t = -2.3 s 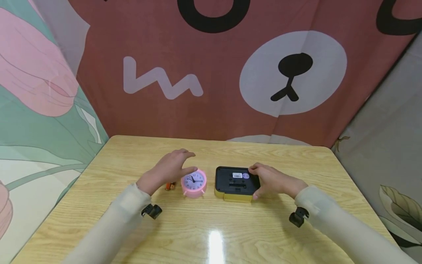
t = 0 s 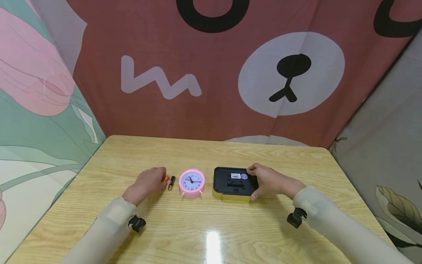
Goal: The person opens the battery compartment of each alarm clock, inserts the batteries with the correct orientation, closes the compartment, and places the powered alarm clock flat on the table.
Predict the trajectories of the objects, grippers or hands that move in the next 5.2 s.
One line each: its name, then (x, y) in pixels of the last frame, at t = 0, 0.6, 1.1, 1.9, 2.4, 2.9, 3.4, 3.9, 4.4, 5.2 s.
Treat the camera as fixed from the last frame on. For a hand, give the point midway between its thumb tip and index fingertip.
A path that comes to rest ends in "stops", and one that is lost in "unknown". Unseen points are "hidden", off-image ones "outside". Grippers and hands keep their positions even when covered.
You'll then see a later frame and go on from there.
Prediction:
orange battery: (166, 179) (165, 176) (169, 173) (183, 167) (193, 167) (200, 170) (206, 171) (213, 172) (223, 173) (234, 177)
left hand: (166, 182) (165, 179) (170, 175) (185, 171) (196, 172) (202, 174) (208, 174) (215, 176) (226, 177) (237, 182)

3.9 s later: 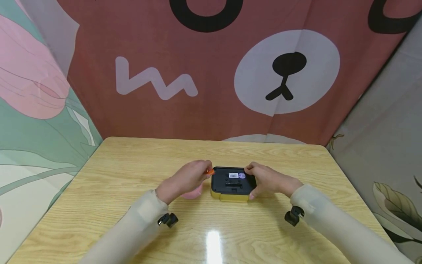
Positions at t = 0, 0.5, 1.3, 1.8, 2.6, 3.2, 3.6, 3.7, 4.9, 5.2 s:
orange battery: (210, 172) (221, 172) (232, 176) (235, 182) (237, 186) hidden hidden hidden hidden hidden
left hand: (213, 176) (223, 177) (235, 181) (237, 184) stops

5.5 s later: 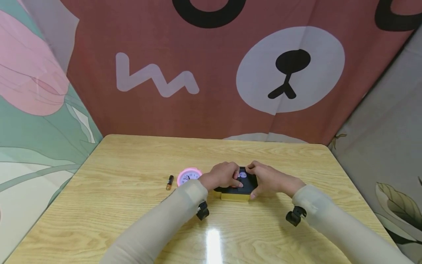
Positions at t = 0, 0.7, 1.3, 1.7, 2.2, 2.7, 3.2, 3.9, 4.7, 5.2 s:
left hand: (240, 184) (240, 179) (232, 167) (227, 167) (226, 176) stops

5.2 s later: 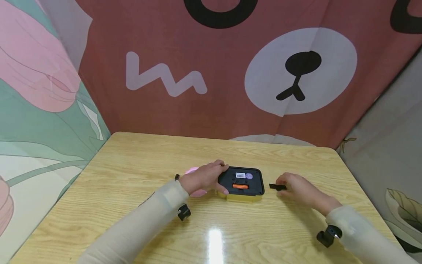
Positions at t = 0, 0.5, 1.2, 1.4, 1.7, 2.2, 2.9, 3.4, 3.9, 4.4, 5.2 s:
black battery cover: (278, 187) (278, 188) (275, 186) (275, 186) (274, 184) (271, 181) (263, 181) (255, 183) (244, 182) (240, 184) (236, 184)
right hand: (278, 191) (281, 192) (284, 191) (284, 189) (283, 188) (279, 186) (271, 187) (262, 191) (253, 192) (248, 190) (243, 186)

